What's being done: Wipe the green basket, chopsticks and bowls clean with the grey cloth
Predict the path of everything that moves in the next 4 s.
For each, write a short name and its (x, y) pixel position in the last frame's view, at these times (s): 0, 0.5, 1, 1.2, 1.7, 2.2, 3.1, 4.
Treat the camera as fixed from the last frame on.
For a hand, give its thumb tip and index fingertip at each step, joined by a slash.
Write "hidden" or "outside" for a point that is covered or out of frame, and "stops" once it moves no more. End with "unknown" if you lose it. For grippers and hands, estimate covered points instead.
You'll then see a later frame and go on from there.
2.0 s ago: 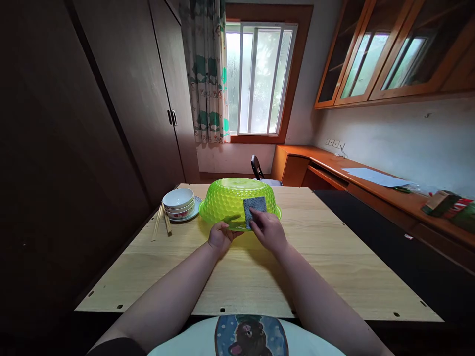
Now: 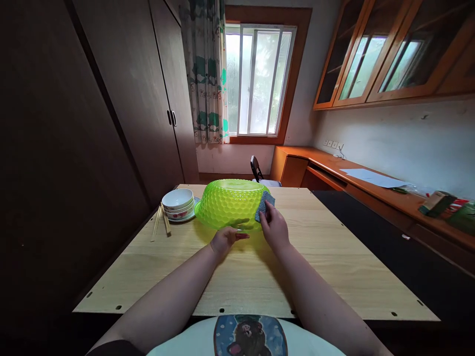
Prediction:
green plastic basket: (235, 204) (235, 204) (234, 204) (234, 204) (233, 202) (232, 200) (230, 199) (225, 199)
grey cloth: (264, 206) (259, 208) (255, 211) (261, 208) (255, 204) (253, 204) (263, 206) hidden
left hand: (237, 230)/(245, 225) (235, 229)/(242, 226) (234, 229)/(240, 227) (233, 228)/(241, 225) (226, 222)/(235, 217) (224, 213)/(234, 212) (238, 225)/(240, 216) (228, 219)/(231, 214)
right hand: (261, 212)/(263, 200) (257, 218)/(252, 206) (252, 222)/(247, 212) (258, 217)/(254, 208) (260, 216)/(258, 217) (247, 222)/(253, 221) (254, 216)/(261, 209) (268, 229)/(266, 229)

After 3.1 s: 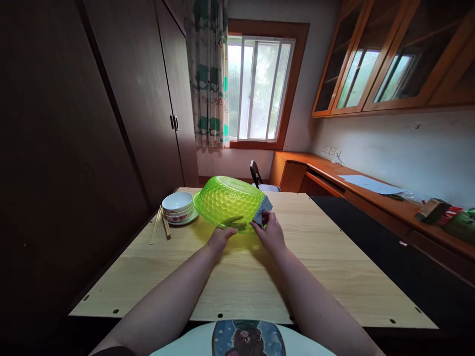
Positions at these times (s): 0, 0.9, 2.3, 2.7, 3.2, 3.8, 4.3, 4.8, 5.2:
green plastic basket: (230, 203) (226, 203) (233, 200) (256, 183) (272, 194) (292, 197) stops
grey cloth: (262, 211) hidden (246, 252) stops
left hand: (237, 229)/(240, 220) (228, 223)/(231, 218) (232, 224)/(238, 215) (237, 226)/(240, 219) (249, 249)/(253, 242) (250, 263)/(254, 245) (244, 255)/(247, 243) (242, 254)/(244, 250) (241, 250)/(245, 250)
right hand: (253, 220)/(261, 213) (267, 234)/(265, 233) (264, 219)/(264, 220) (274, 211)/(271, 222) (283, 212)/(281, 216) (301, 206)/(300, 211) (269, 215)/(269, 217) (253, 246)/(247, 243) (256, 247)/(250, 247)

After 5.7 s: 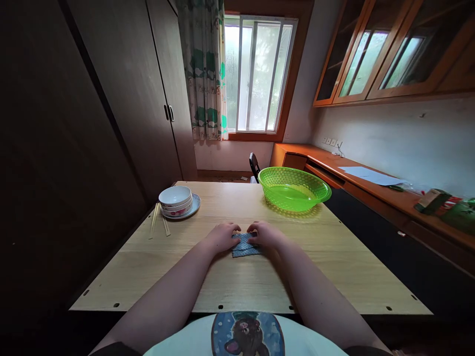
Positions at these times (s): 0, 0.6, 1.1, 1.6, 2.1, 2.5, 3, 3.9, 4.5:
grey cloth: (245, 245) (246, 236) (246, 236) (251, 235) (251, 235) (251, 234) (249, 244) (248, 244) (248, 236)
left hand: (239, 238)/(241, 232) (240, 238)/(238, 236) (243, 245)/(248, 225) (239, 242)/(243, 242) (254, 254)/(258, 248) (252, 252)/(258, 252) (236, 223)/(236, 219) (245, 231)/(243, 228) (173, 187)/(177, 187)
right hand: (248, 239)/(247, 233) (248, 238)/(246, 231) (247, 232)/(246, 229) (256, 218)/(254, 221) (253, 219)/(253, 221) (254, 217)/(253, 219) (246, 236)/(248, 238) (245, 237)/(246, 235) (245, 228)/(242, 226)

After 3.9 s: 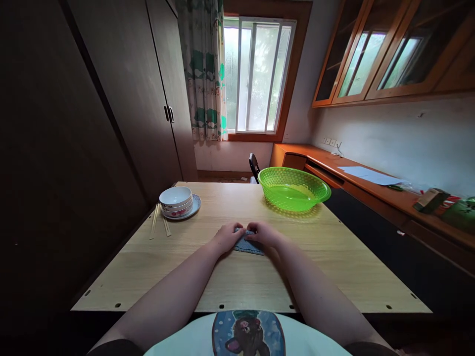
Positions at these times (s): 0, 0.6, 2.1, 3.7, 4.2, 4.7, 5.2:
grey cloth: (249, 244) (248, 236) (249, 231) (251, 226) (241, 218) (242, 215) (237, 217)
light wooden chopsticks: (154, 222) hidden hidden (212, 202) (235, 222) (242, 220) (240, 208)
bunch of wooden chopsticks: (165, 221) hidden (157, 212) (188, 210) stops
left hand: (245, 231)/(243, 229) (173, 187)/(177, 188) (161, 226)/(159, 225) (208, 209)/(210, 212) (237, 216)/(239, 225) (243, 223)/(242, 228) (242, 225)/(241, 231)
right hand: (245, 238)/(246, 235) (245, 229)/(242, 226) (246, 224)/(245, 222) (248, 216)/(245, 217) (248, 209)/(236, 212) (242, 214)/(242, 211) (237, 220)/(237, 220)

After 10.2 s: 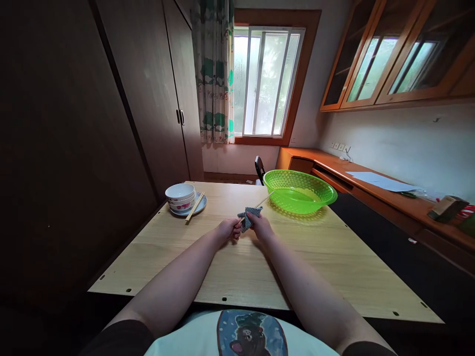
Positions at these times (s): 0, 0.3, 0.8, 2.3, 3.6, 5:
grey cloth: (249, 217) (263, 211) (275, 209) (252, 216) (250, 214) (253, 210)
light wooden chopsticks: (253, 211) (252, 213) (232, 203) (253, 209) (249, 206) (250, 210)
left hand: (242, 218)/(237, 226) (240, 219)/(233, 226) (232, 210)/(230, 217) (246, 220)/(243, 223) (239, 217)/(240, 225) (239, 219)/(237, 228)
right hand: (248, 212)/(247, 215) (261, 205)/(261, 206) (276, 203)/(275, 207) (248, 212)/(249, 214) (255, 206)/(247, 210) (261, 202)/(258, 199)

